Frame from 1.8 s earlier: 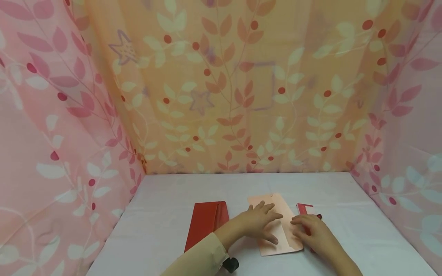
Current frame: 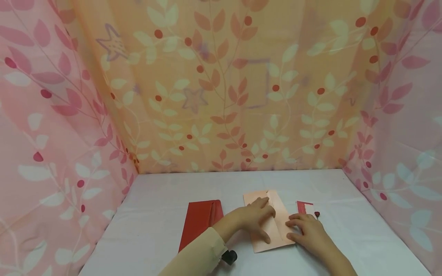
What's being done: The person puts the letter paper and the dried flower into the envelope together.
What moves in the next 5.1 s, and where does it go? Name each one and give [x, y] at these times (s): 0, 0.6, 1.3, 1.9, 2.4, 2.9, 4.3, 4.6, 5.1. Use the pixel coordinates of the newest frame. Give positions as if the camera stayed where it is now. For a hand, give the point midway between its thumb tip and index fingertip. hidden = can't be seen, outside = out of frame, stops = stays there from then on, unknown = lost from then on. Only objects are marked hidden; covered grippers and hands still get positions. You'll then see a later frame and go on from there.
red and white floral letter paper: [307, 210] [307, 210] [307, 210] [307, 210] [307, 210] [307, 210] [307, 223] stops
right hand: [286, 231] [285, 232] [283, 230] [298, 224] [302, 225] [308, 227] [311, 234] [311, 232] [313, 228]

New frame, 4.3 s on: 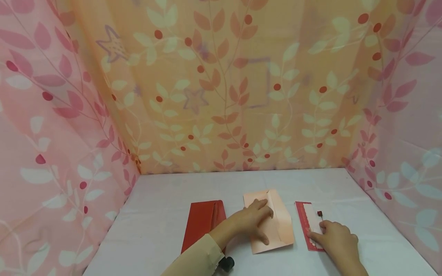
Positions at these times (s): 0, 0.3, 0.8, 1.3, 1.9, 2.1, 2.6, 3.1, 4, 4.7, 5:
red and white floral letter paper: [309, 226] [308, 226] [310, 227] [312, 228] [314, 224] [315, 220] [309, 219] [300, 221] [290, 223] [287, 223] [284, 222]
right hand: [314, 234] [314, 232] [316, 228] [316, 230] [317, 224] [318, 220] [312, 219] [303, 223] [296, 226] [292, 224] [291, 223]

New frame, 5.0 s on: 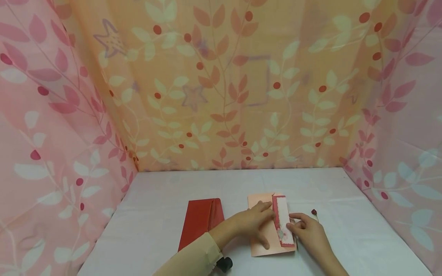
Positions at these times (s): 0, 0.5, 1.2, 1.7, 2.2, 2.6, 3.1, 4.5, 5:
right hand: [288, 222] [282, 222] [274, 221] [274, 223] [273, 225] [272, 225] [274, 224] [292, 213] [302, 211]

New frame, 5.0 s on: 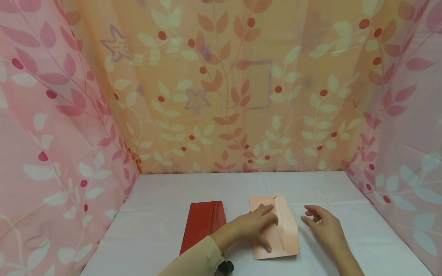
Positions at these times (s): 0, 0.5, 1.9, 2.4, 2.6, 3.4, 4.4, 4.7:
dried red flower with thin stem: [318, 220] [318, 220] [319, 217] [321, 214] [321, 213] [312, 210] [285, 211] [279, 212]
right hand: [304, 213] [314, 215] [322, 222] [323, 219] [321, 217] [310, 212] [282, 214] [277, 216]

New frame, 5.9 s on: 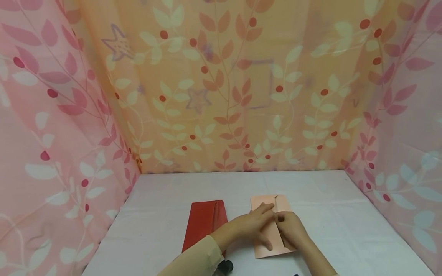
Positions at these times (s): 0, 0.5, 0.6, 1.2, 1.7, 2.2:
right hand: [273, 223] [273, 223] [272, 224] [274, 224] [280, 225] [290, 223]

